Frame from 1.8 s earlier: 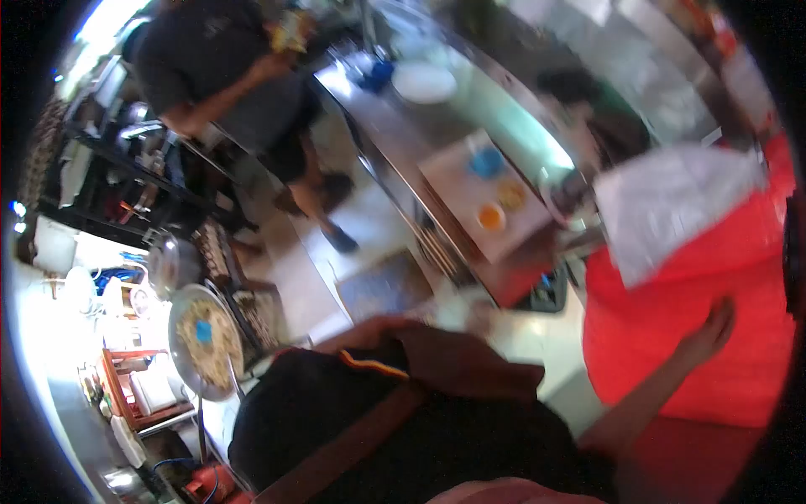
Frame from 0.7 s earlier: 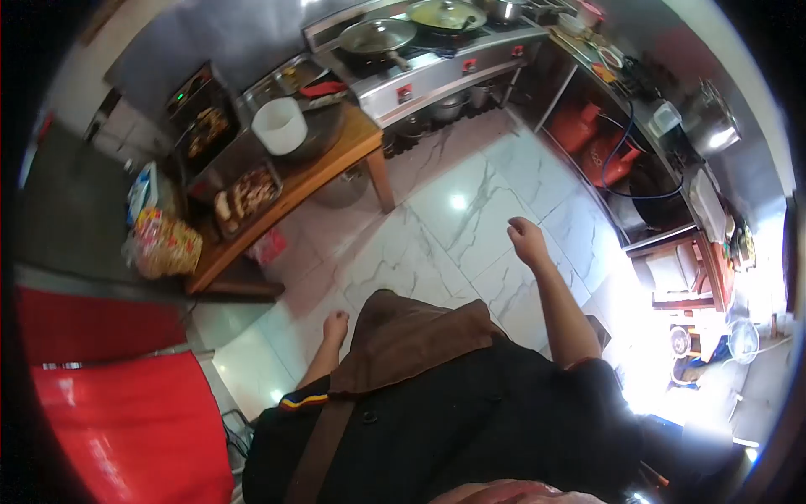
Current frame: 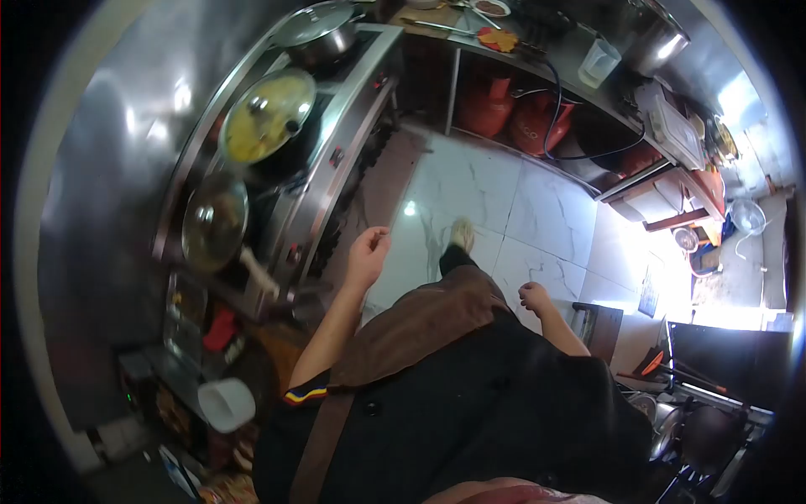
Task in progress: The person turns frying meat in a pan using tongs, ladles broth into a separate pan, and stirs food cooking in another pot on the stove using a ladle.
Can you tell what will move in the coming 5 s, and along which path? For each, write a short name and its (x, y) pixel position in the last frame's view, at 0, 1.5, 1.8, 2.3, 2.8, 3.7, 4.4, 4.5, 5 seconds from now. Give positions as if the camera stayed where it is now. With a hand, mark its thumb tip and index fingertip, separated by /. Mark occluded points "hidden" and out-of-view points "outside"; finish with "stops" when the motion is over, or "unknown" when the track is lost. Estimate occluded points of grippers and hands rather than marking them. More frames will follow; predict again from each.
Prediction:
blue and orange pot holder: (497, 39) (409, 74) (437, 58) (506, 32) stops
red cloth: (222, 328) (222, 328) (222, 328) (222, 328) (209, 326) (206, 215) (196, 230) (180, 247) (184, 349)
glass frying pan lid: (214, 222) (214, 222) (214, 222) (214, 222) (214, 222) (216, 210) (212, 219) (191, 234) (176, 332)
metal tongs: (435, 25) (435, 25) (435, 25) (435, 25) (435, 25) (435, 25) (468, 25) (442, 10) (220, 185)
left hand: (388, 240)/(387, 234) (398, 43)/(394, 47) (396, 148)/(373, 163) (272, 337)/(265, 345) (206, 334)/(205, 339) (207, 202)/(200, 210) (189, 220)/(183, 230) (174, 237)/(172, 244) (168, 353)/(167, 343)
right hand: (521, 292)/(520, 294) (424, 36)/(409, 46) (433, 40)/(426, 35) (433, 82)/(427, 75) (496, 178)/(498, 173) (439, 34)/(453, 16) (486, 40)/(491, 40) (468, 26)/(468, 34) (233, 169)/(227, 162)

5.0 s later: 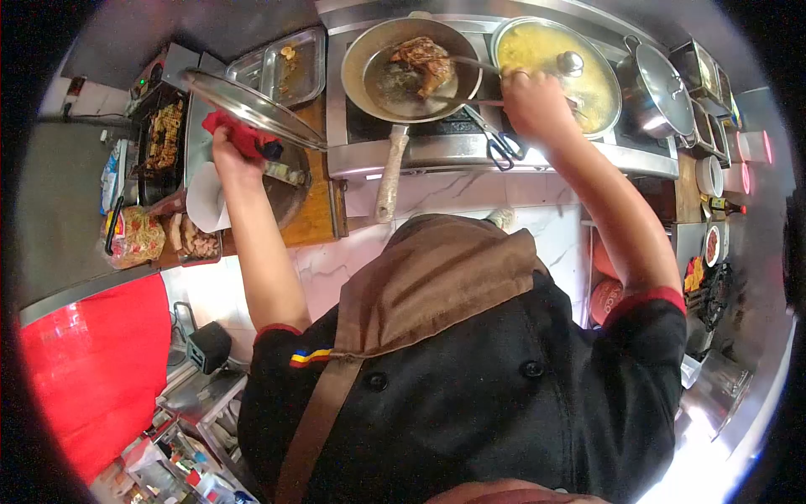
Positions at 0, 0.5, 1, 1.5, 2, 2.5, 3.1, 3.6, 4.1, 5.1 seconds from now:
red cloth: (244, 135) (226, 162) (228, 149) (258, 98) (283, 104) (284, 117) stops
glass frying pan lid: (254, 110) (227, 152) (232, 136) (279, 83) (288, 109) (285, 128) stops
metal tongs: (485, 83) (449, 57) (447, 73) (447, 70) (418, 62) (415, 54) (394, 58) (397, 58) (396, 57) (418, 61)
left hand: (224, 121)/(234, 110) (199, 156)/(224, 149) (207, 139)/(229, 132) (251, 83)/(254, 81) (283, 90)/(262, 93) (283, 107)/(263, 110) stops
right hand: (512, 92)/(515, 78) (485, 74)/(489, 64) (459, 79)/(472, 103) (481, 88)/(483, 91) (444, 64)/(446, 63) (437, 43)/(442, 45) (414, 61)/(417, 51) (418, 48)/(427, 49) (421, 45)/(424, 43) (447, 55)/(450, 56)

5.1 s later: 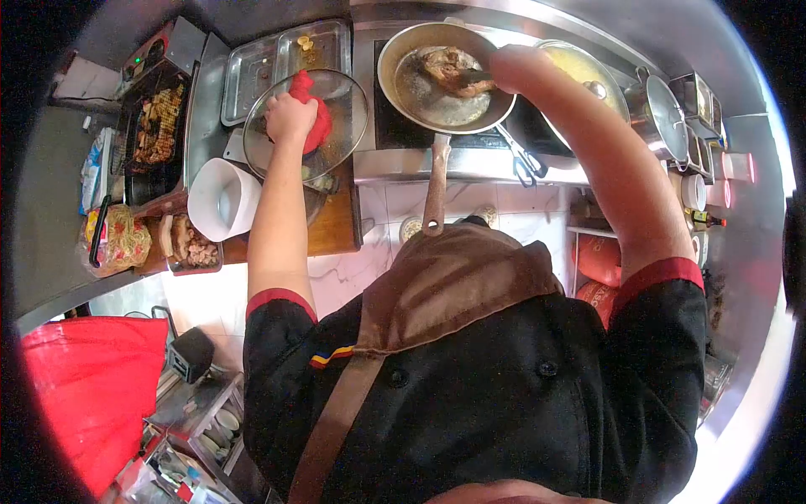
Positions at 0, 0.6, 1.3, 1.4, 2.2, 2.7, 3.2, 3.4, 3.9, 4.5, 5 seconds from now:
metal tongs: (476, 77) (496, 75) (499, 96) (499, 97) (510, 81) (485, 85) (502, 103) (507, 107) (507, 108) (512, 111) (508, 124)
browned chicken leg: (451, 71) (453, 73) (447, 75) (446, 76) (446, 75) (440, 84) (445, 85) (444, 86) (441, 86) stops
left hand: (310, 102)/(284, 99) (311, 100)/(283, 98) (307, 103)/(283, 102) (309, 102)/(284, 101) (308, 101)/(281, 100) (309, 101)/(282, 101) (308, 98)/(280, 98) (306, 100)/(280, 100) (307, 100)/(281, 100) (427, 175)/(424, 178) (448, 191)/(438, 188)
right hand: (506, 77)/(506, 77) (529, 90)/(528, 91) (533, 121)/(533, 109) (530, 125)/(529, 106) (549, 91)/(545, 92) (512, 87)/(509, 85) (537, 128)/(535, 115) (541, 133)/(541, 122) (543, 139)/(542, 131) (543, 147)/(541, 130) (541, 165)/(537, 137)

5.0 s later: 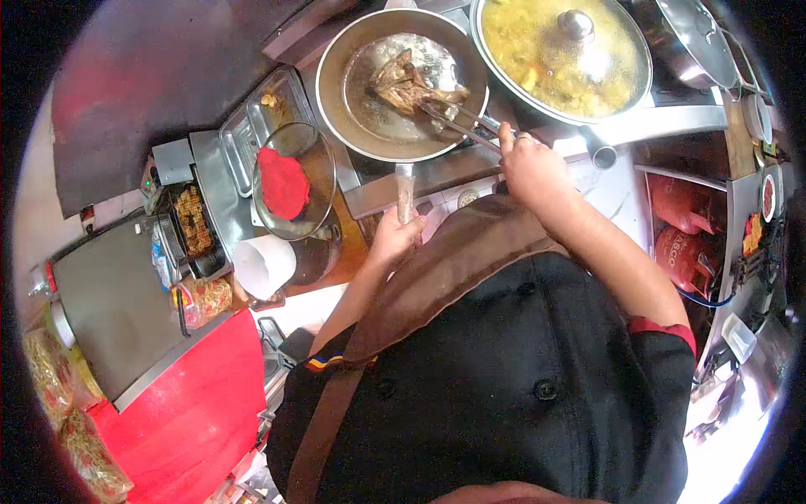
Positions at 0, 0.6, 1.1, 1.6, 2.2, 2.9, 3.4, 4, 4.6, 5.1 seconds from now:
metal tongs: (463, 125) (471, 132) (484, 128) (491, 146) (449, 117) (444, 139) (478, 132) (427, 132) (415, 108) (444, 111)
frying pan with beige handle: (402, 84) (406, 82) (402, 86) (392, 100) (385, 108) (391, 102) (397, 98) (392, 104) (392, 95) (390, 95)
browned chicken leg: (407, 86) (411, 83) (407, 94) (407, 94) (407, 94) (391, 111) (401, 110) (388, 122) (367, 95) (374, 117)
left hand: (425, 218)/(417, 217) (428, 218)/(416, 215) (426, 218)/(417, 215) (413, 244)/(406, 241) (408, 242)/(402, 236) (409, 241)/(402, 237) (412, 241)/(402, 237) (406, 233)/(404, 229) (415, 223)/(413, 218) (416, 221)/(414, 216)
right hand: (521, 160)/(508, 125) (513, 172)/(518, 140) (504, 177)/(518, 162) (493, 151)/(501, 174) (479, 162)/(500, 158) (487, 172)/(494, 157) (497, 154)/(493, 166) (486, 147)/(491, 135) (462, 129)/(474, 125) (486, 127)/(509, 131)

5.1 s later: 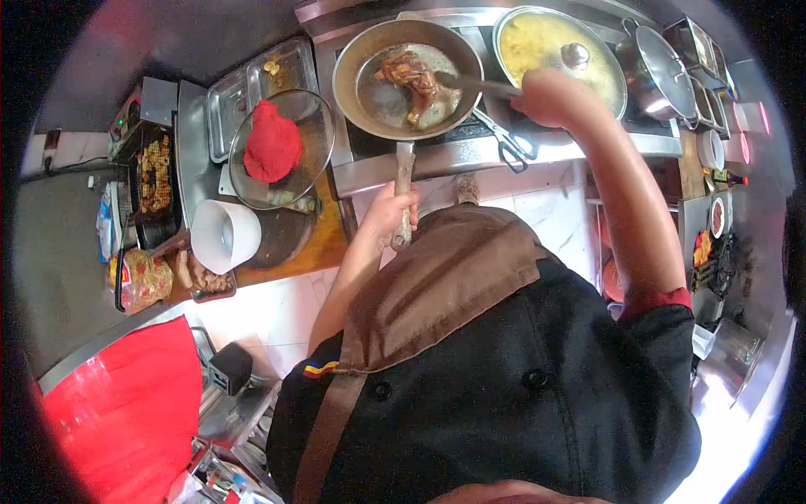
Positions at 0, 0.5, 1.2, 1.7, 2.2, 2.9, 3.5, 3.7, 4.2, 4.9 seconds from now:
metal tongs: (480, 86) (455, 94) (438, 68) (439, 64) (441, 60) (427, 74) (438, 86) (449, 74) (453, 62) (486, 126)
right hand: (515, 104)/(529, 112) (501, 118)/(501, 122) (482, 76)/(487, 76) unknown

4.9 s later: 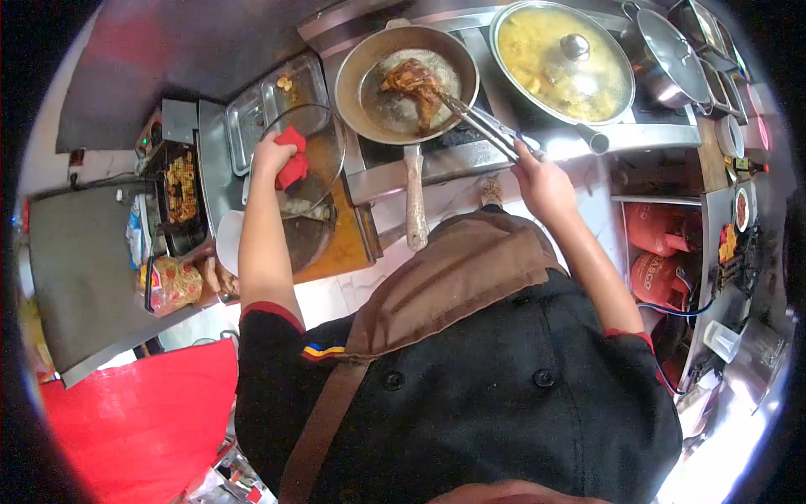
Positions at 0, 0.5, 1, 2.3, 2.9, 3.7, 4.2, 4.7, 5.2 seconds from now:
red cloth: (291, 157) (348, 102) (396, 80) (374, 178) (374, 178) hidden hidden hidden hidden
glass frying pan lid: (297, 161) (371, 95) (415, 83) (594, 129) (594, 129) hidden hidden hidden hidden
metal tongs: (485, 127) (545, 222) (591, 371) hidden hidden hidden hidden hidden hidden
wok with yellow food: hidden hidden hidden hidden hidden (608, 161) (612, 195) (605, 213) (619, 210)
long metal ladle: hidden hidden hidden hidden hidden (611, 152) (622, 205) (621, 234) (616, 229)
left hand: (291, 150)/(278, 135) (356, 90)/(343, 65) (414, 70)/(404, 47) (527, 265)/(521, 253) (572, 220)/(567, 221) (586, 138)/(585, 138) (576, 211)/(575, 213) (575, 223)/(574, 223) (582, 120)/(578, 112)
right hand: (518, 169)/(519, 144) (610, 250)/(601, 203) (649, 333)/(653, 293) (715, 212)/(722, 222) (746, 302)/(743, 302) (615, 172)/(617, 166) (631, 249)/(629, 246) (615, 270)/(611, 262) (607, 272)/(605, 267)

